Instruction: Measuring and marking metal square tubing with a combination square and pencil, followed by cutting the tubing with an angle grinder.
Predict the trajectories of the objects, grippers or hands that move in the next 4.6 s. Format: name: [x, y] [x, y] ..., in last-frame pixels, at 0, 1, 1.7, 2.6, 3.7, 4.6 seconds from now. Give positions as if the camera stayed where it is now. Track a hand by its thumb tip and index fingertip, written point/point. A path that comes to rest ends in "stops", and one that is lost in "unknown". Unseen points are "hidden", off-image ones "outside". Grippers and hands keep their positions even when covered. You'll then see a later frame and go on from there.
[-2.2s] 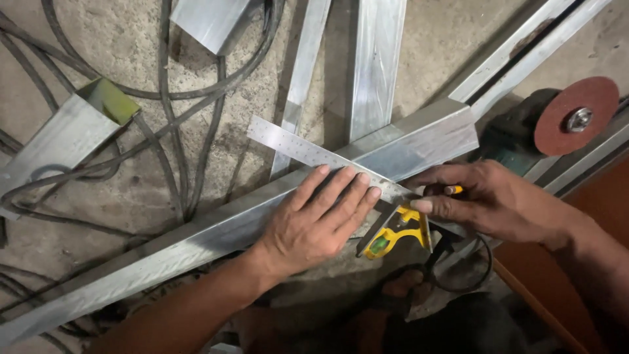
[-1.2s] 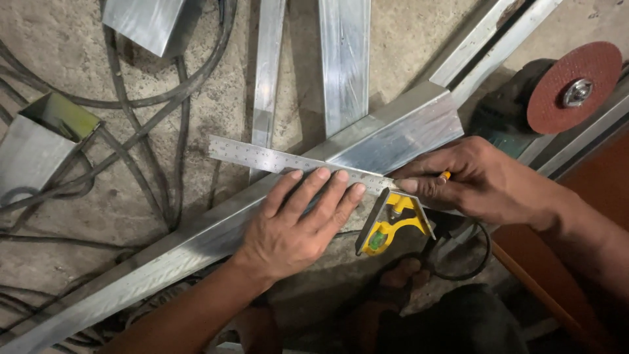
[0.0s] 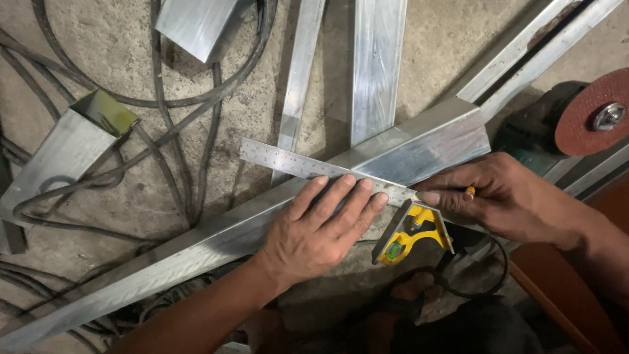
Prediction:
yellow pencil: [464, 191] [466, 191] [466, 190] [465, 190] [549, 161] [484, 201]
right hand: [424, 204]/[405, 196] [428, 206]/[407, 196] [427, 206]/[406, 206] [428, 205]/[406, 199] [573, 107]/[522, 150] [447, 217]/[436, 203]

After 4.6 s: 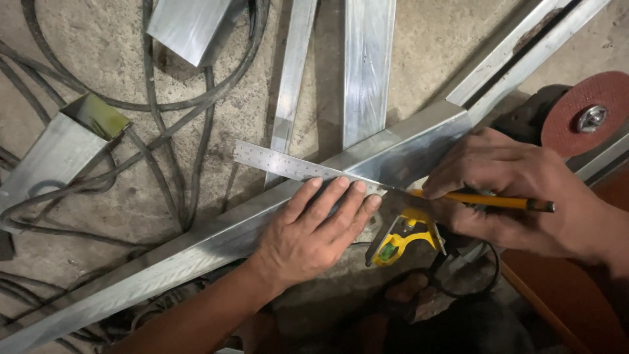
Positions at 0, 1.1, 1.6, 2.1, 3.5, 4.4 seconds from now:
combination square with yellow head: [383, 199] [383, 196] [383, 196] [382, 197] [387, 223] [384, 207]
yellow pencil: [477, 200] [468, 198] [467, 200] [460, 205] [404, 187] [458, 203]
right hand: [440, 216]/[430, 203] [438, 219]/[421, 199] [433, 217]/[420, 199] [426, 226]/[417, 205] [371, 205]/[361, 191] [424, 220]/[424, 214]

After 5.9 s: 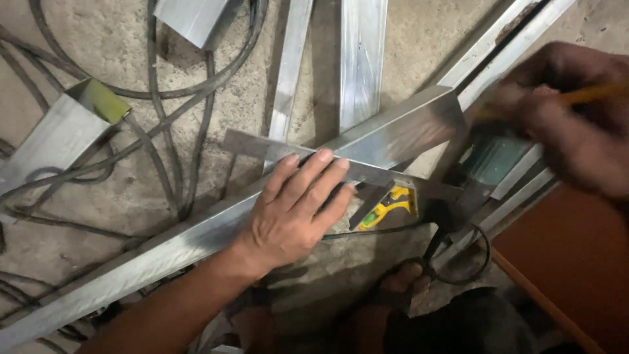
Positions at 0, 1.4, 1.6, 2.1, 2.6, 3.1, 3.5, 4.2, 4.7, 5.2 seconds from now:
long galvanized square steel tube: [228, 218] [194, 199] [191, 188] [236, 199] [254, 194] [197, 245] [197, 245] [249, 201] [255, 183] [261, 177]
combination square with yellow head: [371, 180] [346, 232] [342, 227] [331, 238] stops
yellow pencil: [560, 100] [368, 237] [364, 228] [380, 220] stops
teal angle grinder with red disc: [493, 157] [493, 157] [493, 157] [493, 157] [506, 150] outside outside [537, 204] [485, 196] [479, 199]
left hand: [345, 192]/[351, 186] [263, 198]/[237, 143] [270, 192]/[236, 159] [332, 142]/[302, 157] [316, 146]/[293, 102] outside outside [325, 177]/[306, 118] [334, 153]/[307, 105] [332, 155]/[307, 108]
right hand: [496, 102]/[492, 104] [393, 241]/[399, 236] [378, 241]/[385, 233] [383, 245]/[382, 228] [467, 162]/[515, 153] outside outside [482, 232]/[534, 195] [441, 219]/[486, 190] [432, 223]/[476, 191]

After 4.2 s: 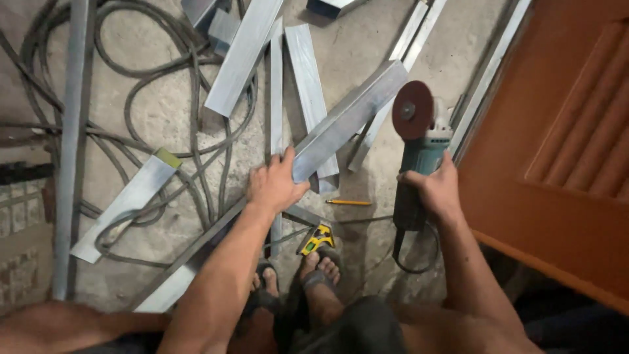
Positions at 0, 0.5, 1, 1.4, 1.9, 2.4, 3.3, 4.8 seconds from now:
long galvanized square steel tube: [267, 192] [271, 175] [273, 171] [267, 172] [266, 172] [265, 175] [269, 173] [264, 177]
teal angle grinder with red disc: [421, 162] [401, 171] [396, 171] [395, 168] [395, 168] [395, 166] [400, 163] [405, 157]
left hand: [309, 184]/[290, 152] [310, 165]/[290, 143] [310, 166]/[290, 145] [310, 166]/[290, 143] [308, 167]/[290, 144] [311, 166]/[288, 141] [314, 165]/[290, 141] [310, 160]/[289, 139]
right hand: [396, 181]/[418, 158] [379, 185]/[399, 165] [372, 186]/[391, 165] [366, 187]/[388, 165] [369, 188]/[390, 166] [373, 182]/[388, 165] [379, 183]/[392, 166] [383, 174]/[397, 160]

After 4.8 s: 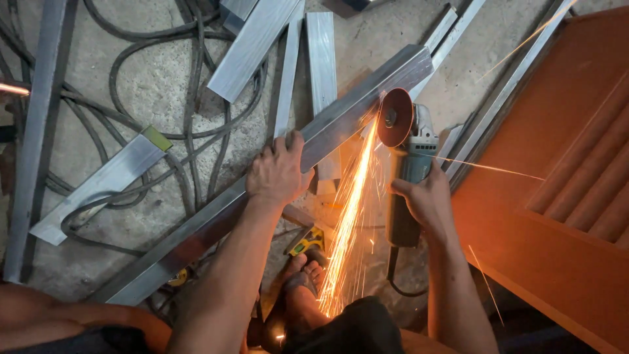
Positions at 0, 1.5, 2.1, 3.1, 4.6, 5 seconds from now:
teal angle grinder with red disc: [413, 169] [412, 169] [416, 164] [419, 157] [419, 150] [420, 145]
right hand: [392, 187]/[408, 173] [392, 192]/[407, 174] [393, 187]/[409, 171] [394, 183]/[408, 166] [393, 173]/[412, 155] [393, 170]/[411, 153]

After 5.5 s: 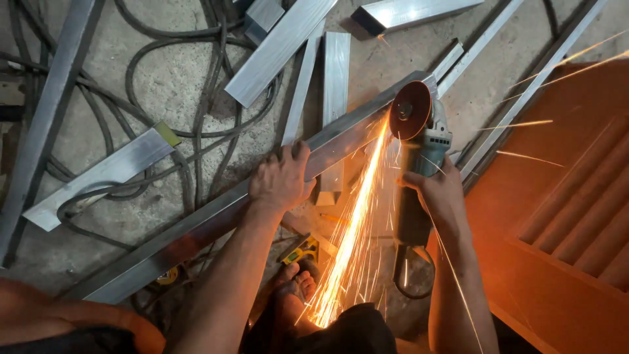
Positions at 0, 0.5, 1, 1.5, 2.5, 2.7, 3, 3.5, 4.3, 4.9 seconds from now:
teal angle grinder with red disc: [426, 161] [428, 158] [420, 182] [417, 186] [422, 176] [421, 175] [420, 175] [425, 168] [426, 160] [434, 184]
right hand: [400, 182]/[417, 168] [401, 177]/[417, 162] [390, 197]/[410, 179] [386, 203]/[409, 189] [400, 182]/[414, 175] [393, 193]/[412, 176] [393, 195]/[411, 178] [392, 185]/[414, 169] [397, 177]/[417, 164] [409, 197]/[429, 182]

